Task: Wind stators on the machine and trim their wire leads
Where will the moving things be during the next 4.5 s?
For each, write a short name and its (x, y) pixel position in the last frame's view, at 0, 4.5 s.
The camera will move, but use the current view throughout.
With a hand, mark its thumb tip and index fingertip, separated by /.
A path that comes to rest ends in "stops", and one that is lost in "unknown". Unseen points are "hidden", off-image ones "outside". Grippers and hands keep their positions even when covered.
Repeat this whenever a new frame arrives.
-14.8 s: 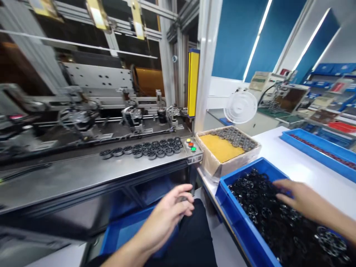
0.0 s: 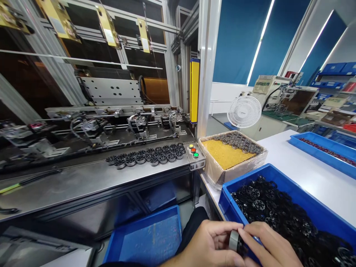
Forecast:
left hand: outside/(246, 228) (258, 155)/(254, 152)

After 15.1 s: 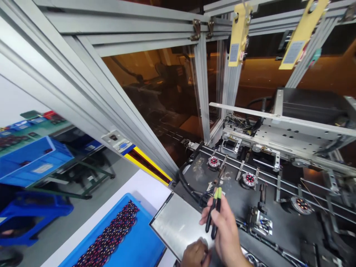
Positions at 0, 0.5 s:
cutting pliers with green-black handles: (216, 202) (238, 201)
left hand: (211, 250)/(210, 240) (209, 251)/(208, 259)
right hand: (213, 210)/(214, 194) (236, 198)/(235, 195)

